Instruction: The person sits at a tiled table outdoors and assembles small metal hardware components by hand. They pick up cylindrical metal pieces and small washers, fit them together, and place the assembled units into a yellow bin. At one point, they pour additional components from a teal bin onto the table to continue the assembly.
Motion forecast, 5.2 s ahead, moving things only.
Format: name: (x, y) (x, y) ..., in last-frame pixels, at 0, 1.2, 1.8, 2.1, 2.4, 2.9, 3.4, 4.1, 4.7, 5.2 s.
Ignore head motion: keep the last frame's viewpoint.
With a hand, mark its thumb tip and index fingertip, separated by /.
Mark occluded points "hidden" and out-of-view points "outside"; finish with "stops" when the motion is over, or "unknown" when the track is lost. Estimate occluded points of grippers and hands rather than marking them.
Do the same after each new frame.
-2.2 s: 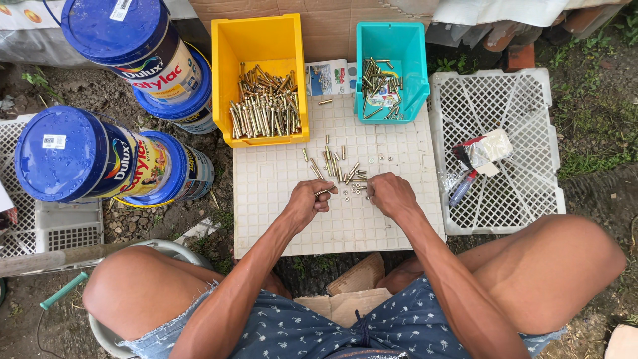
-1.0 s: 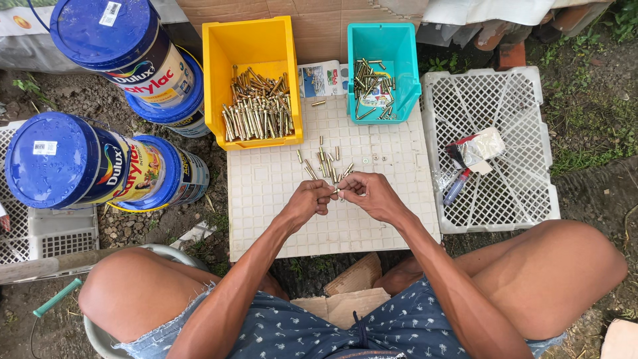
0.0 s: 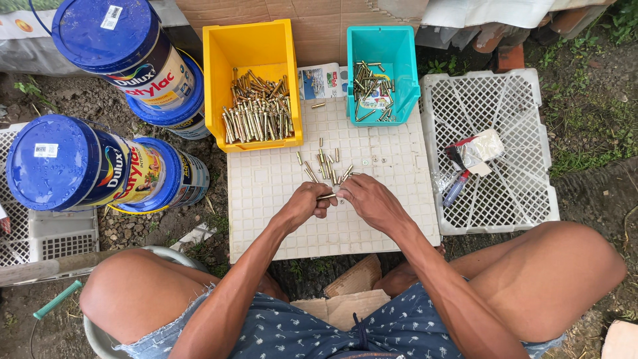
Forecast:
brass anchor bolt: (328, 196) (339, 187) (336, 189) (336, 185) (330, 189) (338, 186) (331, 187) (334, 186) (335, 189) (273, 141)
left hand: (330, 188)/(336, 201) (328, 176)/(322, 196) (326, 177)/(316, 198) (332, 183)/(331, 197) (324, 176)/(315, 198) (331, 185)/(334, 195) (323, 175)/(314, 194) (328, 188)/(329, 187) (326, 189)/(325, 187) (274, 151)/(275, 151)
right hand: (339, 192)/(345, 193) (341, 187)/(351, 191) (339, 191)/(349, 184) (347, 174)/(353, 199) (339, 186)/(349, 192) (351, 173)/(354, 198) (339, 189)/(347, 192) (347, 175)/(353, 199) (346, 179)/(355, 198) (345, 188)/(347, 192)

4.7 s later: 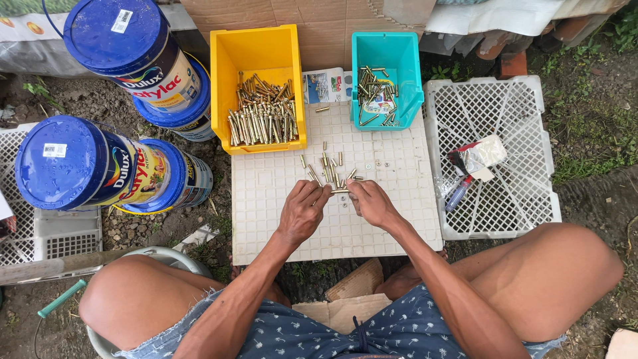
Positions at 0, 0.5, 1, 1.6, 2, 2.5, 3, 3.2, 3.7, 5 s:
brass anchor bolt: (339, 191) (278, 142) (246, 129) hidden hidden hidden hidden hidden hidden hidden
brass anchor bolt: (312, 177) (312, 177) (312, 177) (312, 177) (312, 177) (315, 188) (311, 188) (309, 188) (305, 189) (326, 206)
left hand: (329, 191)/(329, 189) (279, 153)/(280, 153) (253, 134)/(240, 133) (287, 168)/(289, 166) (314, 197)/(314, 178) (311, 194)/(314, 190) (303, 201)/(310, 194) (301, 198)/(309, 194) (314, 189)/(313, 183) (329, 190)/(336, 191)
right hand: (349, 181)/(358, 200) (348, 190)/(350, 194) (351, 200)/(352, 204) (367, 193)/(366, 193) (367, 205)/(368, 194) (368, 203)/(368, 197) (350, 189)/(344, 187) (348, 189)/(342, 191) (350, 184)/(348, 180) (344, 192)/(344, 178)

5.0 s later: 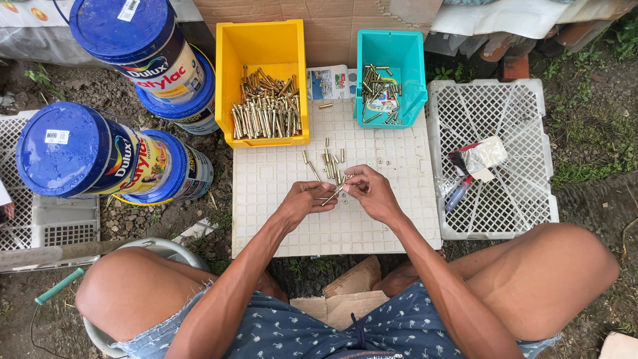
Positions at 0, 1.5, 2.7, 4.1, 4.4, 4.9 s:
brass anchor bolt: (330, 198) (320, 201) stops
left hand: (330, 186)/(337, 188) (320, 207)/(327, 197) (327, 201)/(331, 202) (330, 199)/(331, 198) stops
right hand: (346, 189)/(346, 175) (332, 191)/(335, 183) (341, 187)/(340, 188) (360, 189)/(359, 183) (375, 168)/(374, 162) (373, 170)/(375, 169)

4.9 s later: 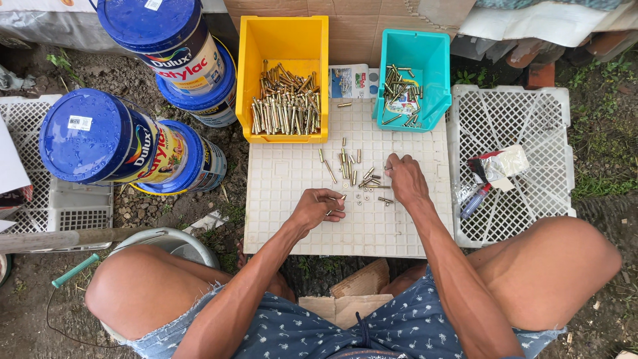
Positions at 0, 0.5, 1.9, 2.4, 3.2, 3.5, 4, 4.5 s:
left hand: (344, 203)/(342, 199) (343, 205)/(342, 202) (345, 190)/(348, 192) (345, 195)/(345, 194) (350, 197)/(346, 192) (349, 195)/(346, 188) (348, 191)/(346, 187) (351, 203)/(349, 199)
right hand: (389, 173)/(391, 172) (388, 173)/(390, 170) (352, 195)/(351, 194) (352, 202)/(349, 199) stops

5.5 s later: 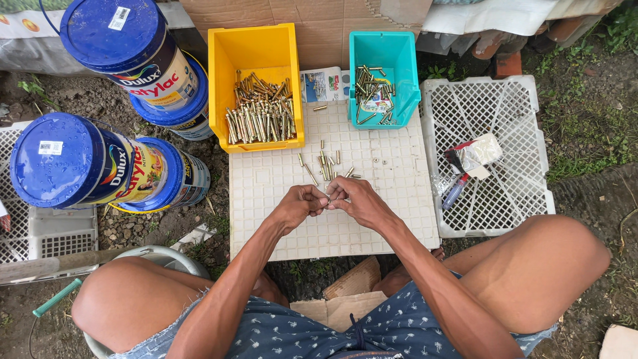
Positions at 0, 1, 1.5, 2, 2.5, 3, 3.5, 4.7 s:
brass anchor bolt: (321, 200) (314, 199) (317, 198) (324, 196) (333, 183) (334, 185) stops
left hand: (327, 203)/(327, 203) (325, 198)/(325, 199) (329, 198)/(328, 197) (336, 196)/(335, 194) (319, 180)/(323, 195) (323, 182)/(323, 196) (326, 186)/(326, 198) (326, 189)/(319, 202)
right hand: (329, 208)/(330, 196) (325, 194)/(329, 196) (331, 198)/(333, 202) (335, 194)/(343, 211) (348, 172)/(354, 199) (345, 173)/(351, 203) (346, 176)/(351, 197) (349, 174)/(351, 190)

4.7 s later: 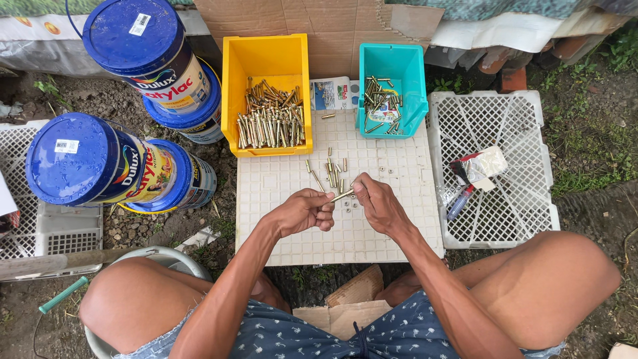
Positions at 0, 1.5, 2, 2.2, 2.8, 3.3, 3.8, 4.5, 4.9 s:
brass anchor bolt: (341, 196) (346, 205) (341, 192) (342, 195) (291, 164) (251, 137) (253, 136) hidden hidden
left hand: (334, 196)/(327, 208) (330, 205)/(333, 207) (335, 196)/(334, 201) (332, 199)/(329, 198) (290, 174)/(289, 173) (250, 140)/(246, 147) (256, 142)/(251, 153) (327, 186)/(325, 193) (329, 193)/(328, 197)
right hand: (357, 181)/(359, 198) (360, 195)/(366, 210) (358, 181)/(363, 206) (353, 185)/(362, 207) (359, 184)/(355, 207) (351, 199)/(354, 217) (353, 203)/(358, 218) (378, 158)/(380, 166) (391, 127)/(385, 142)

